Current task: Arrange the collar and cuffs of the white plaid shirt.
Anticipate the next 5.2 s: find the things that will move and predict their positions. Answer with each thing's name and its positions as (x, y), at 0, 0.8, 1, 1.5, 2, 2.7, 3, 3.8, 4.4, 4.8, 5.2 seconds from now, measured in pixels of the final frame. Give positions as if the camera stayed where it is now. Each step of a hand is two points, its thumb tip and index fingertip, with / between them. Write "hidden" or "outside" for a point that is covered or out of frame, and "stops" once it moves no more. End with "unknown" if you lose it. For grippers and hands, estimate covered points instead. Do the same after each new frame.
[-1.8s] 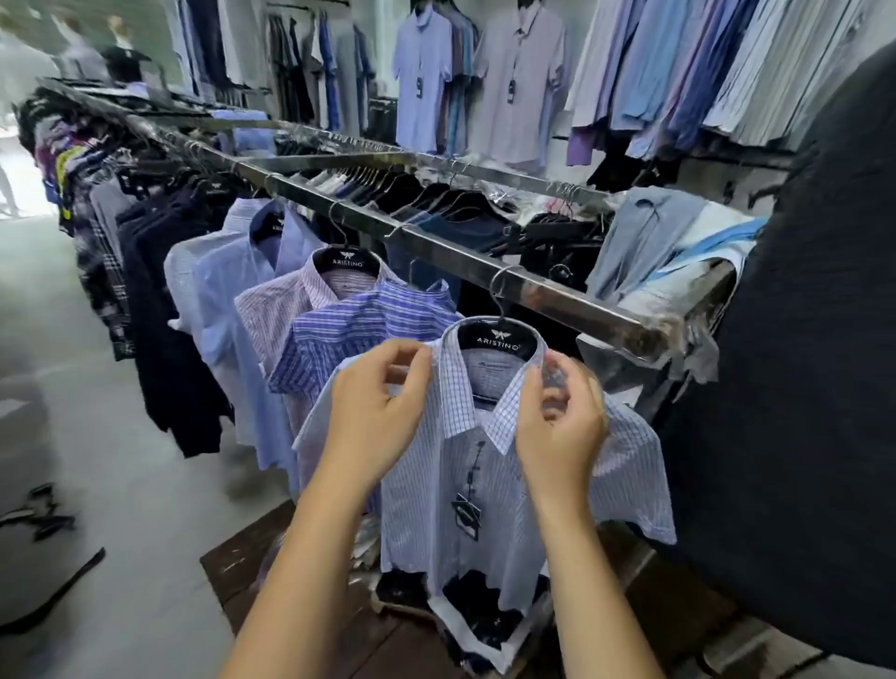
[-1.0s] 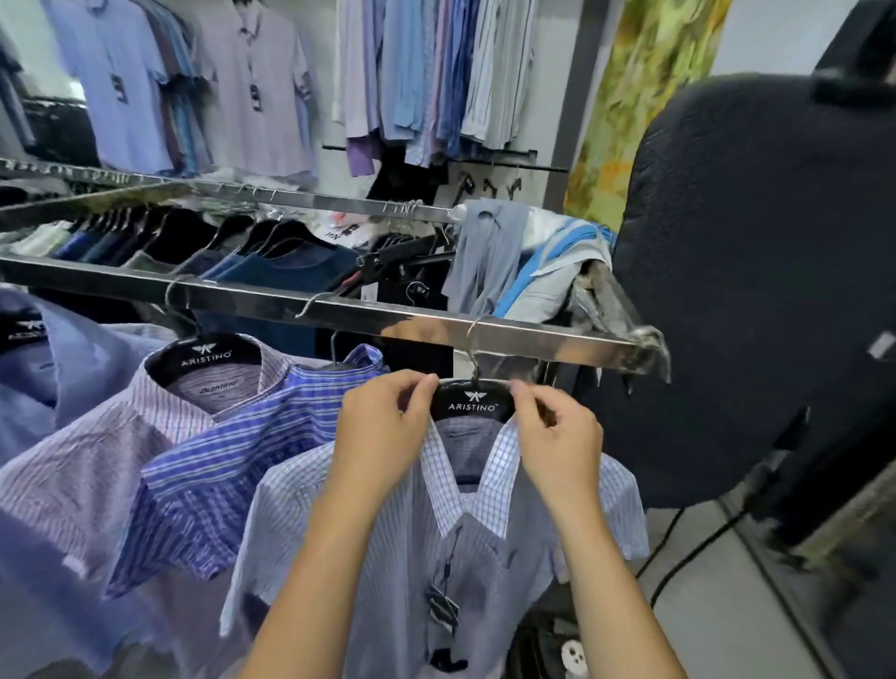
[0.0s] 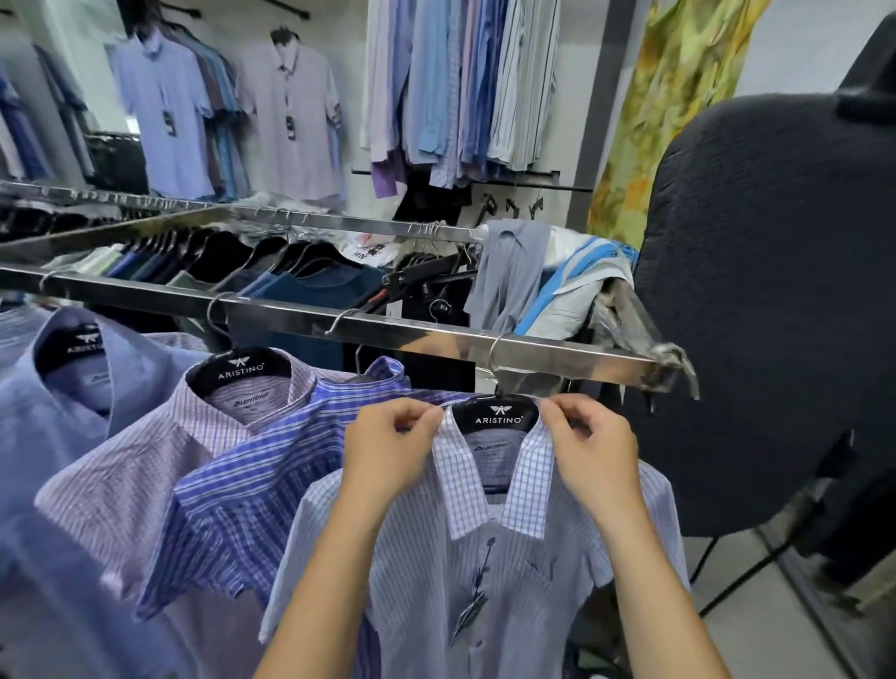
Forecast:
white plaid shirt on a hanger: (483, 588) (490, 594) (485, 590) (480, 594) (467, 586) (491, 595) (503, 593) (485, 594) (488, 588) (487, 579) (482, 580)
left hand: (438, 410)/(442, 420) (476, 397)/(481, 431) (478, 388)/(479, 403) (457, 415)/(464, 417) (462, 395)/(465, 402) (457, 420)/(483, 395) (467, 392)/(465, 369) (502, 417)/(486, 403) (456, 418)/(440, 449) (446, 443)/(439, 482) (479, 469)/(481, 504)
right hand: (542, 401)/(537, 403) (556, 398)/(551, 400) (554, 398)/(554, 392) (564, 405)/(565, 392) (555, 409)/(542, 401) (563, 423)/(552, 410) (561, 405)/(554, 401) (530, 413)/(529, 401) (549, 435)/(567, 475) (529, 460)/(545, 503) (505, 482)/(500, 512)

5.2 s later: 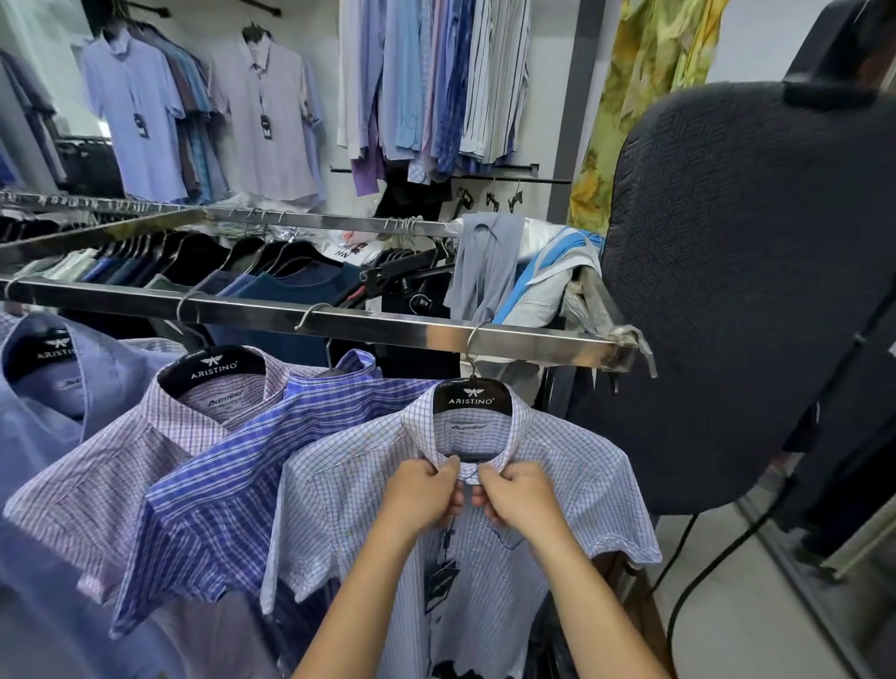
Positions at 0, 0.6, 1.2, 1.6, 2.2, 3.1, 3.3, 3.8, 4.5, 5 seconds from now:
white plaid shirt on a hanger: (459, 563) (461, 572) (455, 573) (472, 563) (470, 564) (465, 576) (463, 567) (443, 558) (440, 556) (470, 569)
left hand: (455, 456)/(457, 490) (453, 472)/(425, 470) (425, 422)/(426, 429) (469, 446)/(468, 424) (510, 453)/(515, 454) (416, 414)/(414, 416) (422, 439)/(413, 459) (429, 457)/(413, 495) (447, 455)/(419, 501) (589, 460)/(566, 467)
right hand: (480, 468)/(475, 497) (479, 464)/(510, 500) (438, 450)/(435, 458) (537, 440)/(498, 425) (513, 412)/(541, 455) (526, 422)/(551, 452) (509, 432)/(531, 469) (488, 456)/(505, 499) (483, 455)/(503, 508) (607, 451)/(626, 491)

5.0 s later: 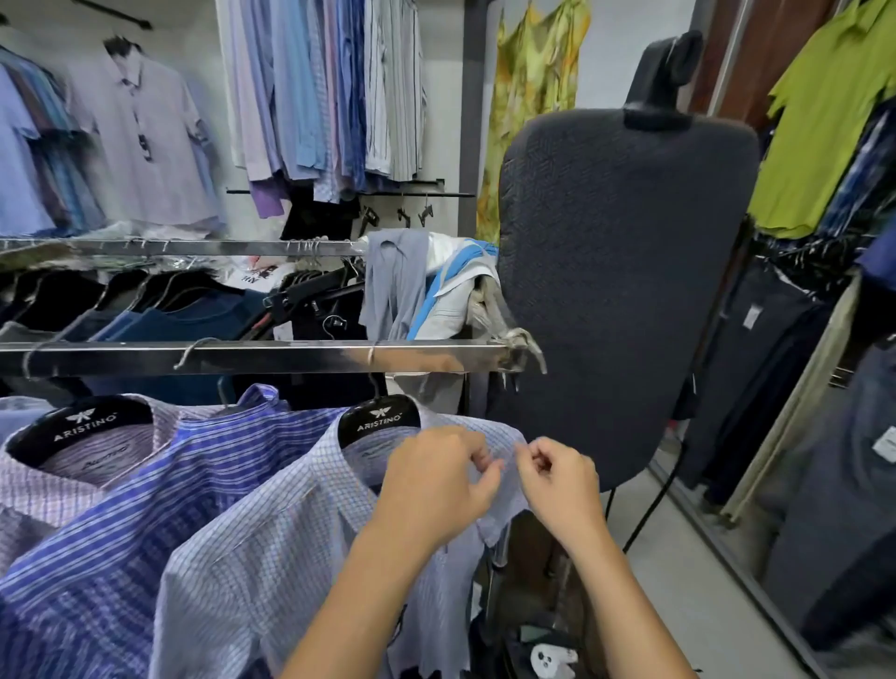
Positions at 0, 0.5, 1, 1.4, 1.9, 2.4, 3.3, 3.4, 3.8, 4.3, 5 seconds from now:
white plaid shirt on a hanger: (399, 588) (395, 584) (447, 594) (463, 596) (477, 594) (458, 580) (451, 585) (444, 588) (456, 587) (474, 583) (454, 576)
left hand: (499, 458)/(480, 469) (525, 437)/(504, 419) (571, 464)/(557, 465) (589, 458)/(586, 462) (601, 458)/(590, 452) (606, 543)/(593, 574) (612, 565)/(596, 565) (609, 569)/(593, 568) (606, 583)/(586, 588) (609, 438)/(607, 426) (589, 438)/(585, 440)
right hand: (520, 447)/(539, 481) (580, 463)/(582, 467) (600, 495)/(596, 501) (628, 526)/(621, 509) (670, 502)/(659, 485) (652, 499)/(657, 510) (648, 500)/(646, 498) (656, 502)/(654, 501) (617, 502)/(606, 483) (597, 468)/(610, 488) (626, 486)/(617, 487)

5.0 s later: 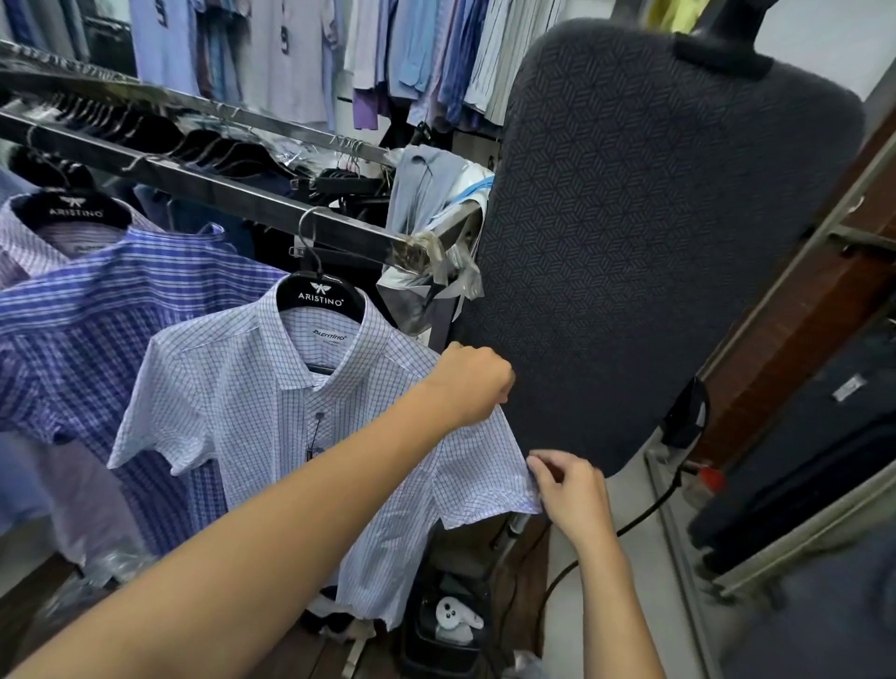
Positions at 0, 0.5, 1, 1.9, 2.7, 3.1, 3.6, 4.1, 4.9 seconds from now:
white plaid shirt on a hanger: (319, 455) (314, 456) (287, 445) (258, 443) (253, 419) (273, 423) (262, 422) (268, 422) (266, 431)
left hand: (501, 390)/(500, 392) (406, 361)/(405, 362) (136, 316)/(136, 320) (62, 401)/(52, 393) outside outside outside outside (65, 359)/(52, 376)
right hand: (532, 458)/(526, 457) (424, 368)/(413, 372) (154, 338)/(147, 327) (87, 335)/(92, 347) (5, 413)/(7, 436) (56, 456)/(57, 461) (29, 477)/(27, 484) (42, 503)/(44, 508) (64, 449)/(83, 462)

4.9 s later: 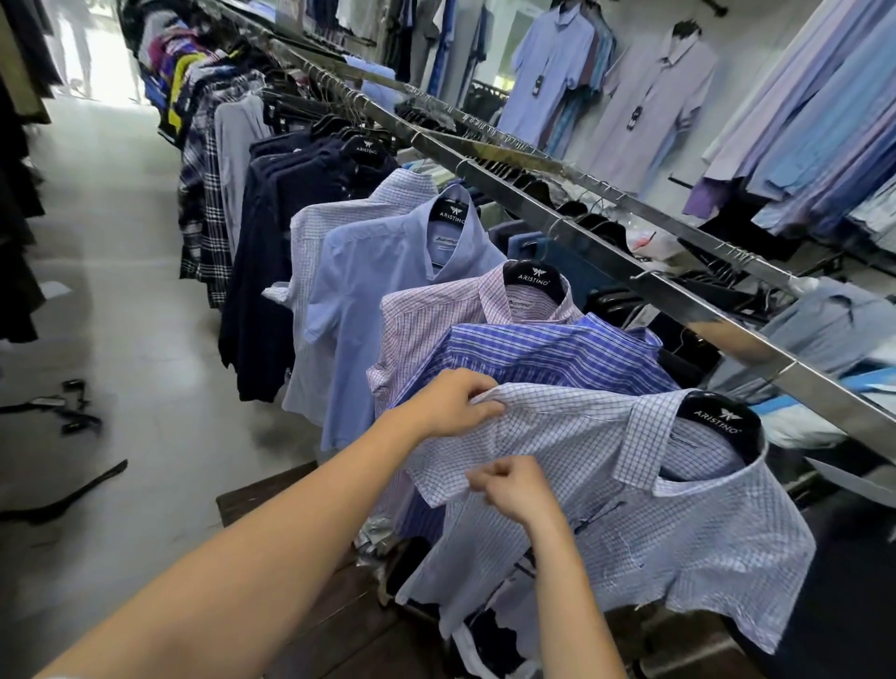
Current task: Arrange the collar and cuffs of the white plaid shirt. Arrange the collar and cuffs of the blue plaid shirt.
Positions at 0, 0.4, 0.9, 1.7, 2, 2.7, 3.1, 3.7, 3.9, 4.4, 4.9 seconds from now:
white plaid shirt on a hanger: (595, 532) (564, 525) (570, 518) (582, 522) (611, 560) (720, 668) (708, 583) stops
blue plaid shirt on a hanger: (525, 371) (525, 371) (525, 371) (525, 371) (525, 371) (512, 428) (526, 416) (536, 399) (538, 386) (508, 376) (531, 408)
left hand: (502, 406)/(490, 416) (489, 390)/(467, 410) (402, 430)/(385, 448) (552, 462)/(575, 450) (608, 499)/(622, 492) (635, 408)/(663, 366) (579, 322)/(601, 303) (593, 341)/(601, 334) (589, 344)/(610, 338) (617, 318)/(627, 319) (658, 340)/(658, 348)
right hand: (464, 470)/(472, 489) (502, 387)/(503, 358) (489, 394)/(488, 397) (589, 369)/(612, 350) (635, 393)/(719, 388) (745, 495)/(862, 495) (666, 408)/(691, 399) (607, 332)/(643, 339) (576, 340)/(621, 329) (620, 399)/(654, 365) (680, 432)/(680, 376)

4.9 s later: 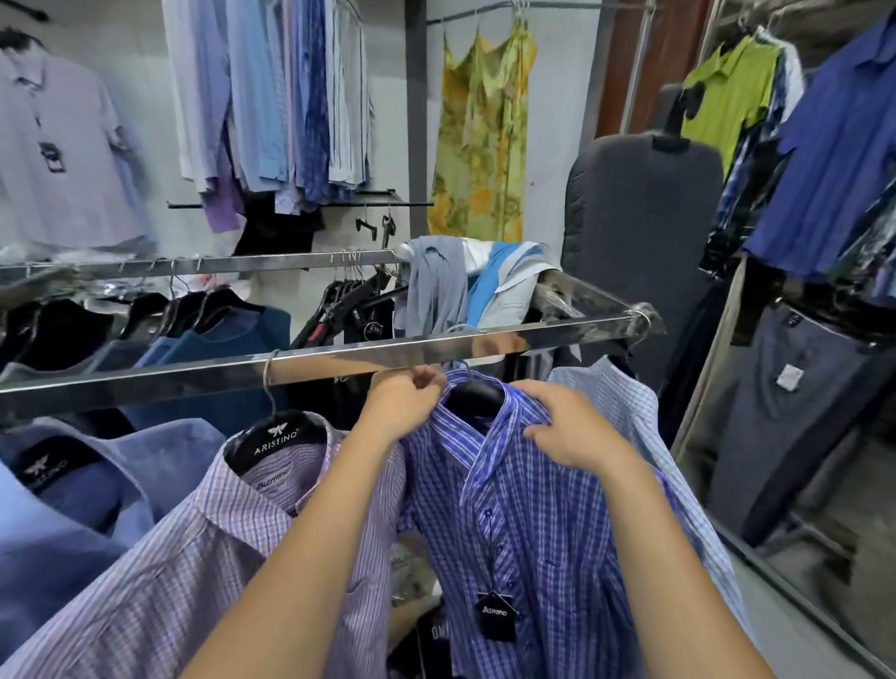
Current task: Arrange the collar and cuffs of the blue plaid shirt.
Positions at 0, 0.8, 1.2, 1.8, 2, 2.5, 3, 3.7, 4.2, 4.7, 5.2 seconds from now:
blue plaid shirt on a hanger: (525, 560) (516, 553) (516, 548) (520, 547) (522, 558) (494, 554) (507, 556) (488, 554) (456, 557) (449, 551) (466, 557)
left hand: (440, 377)/(441, 381) (438, 428)/(432, 417) (462, 380)/(458, 370) (453, 372)/(454, 379) (500, 388)/(491, 406) (477, 386)/(482, 395) (472, 383)/(480, 397) (471, 384)/(475, 395) (449, 381)/(456, 397) (442, 379)/(450, 391) (444, 397)/(449, 399)
right hand: (536, 427)/(496, 393) (509, 406)/(514, 415) (516, 407)/(507, 406) (518, 417)/(508, 416) (499, 423)/(494, 412) (474, 450)/(497, 472) (464, 455)/(495, 477) (475, 415)/(473, 419) (468, 421)/(471, 430) (478, 445)/(484, 459) (483, 442)/(490, 453)

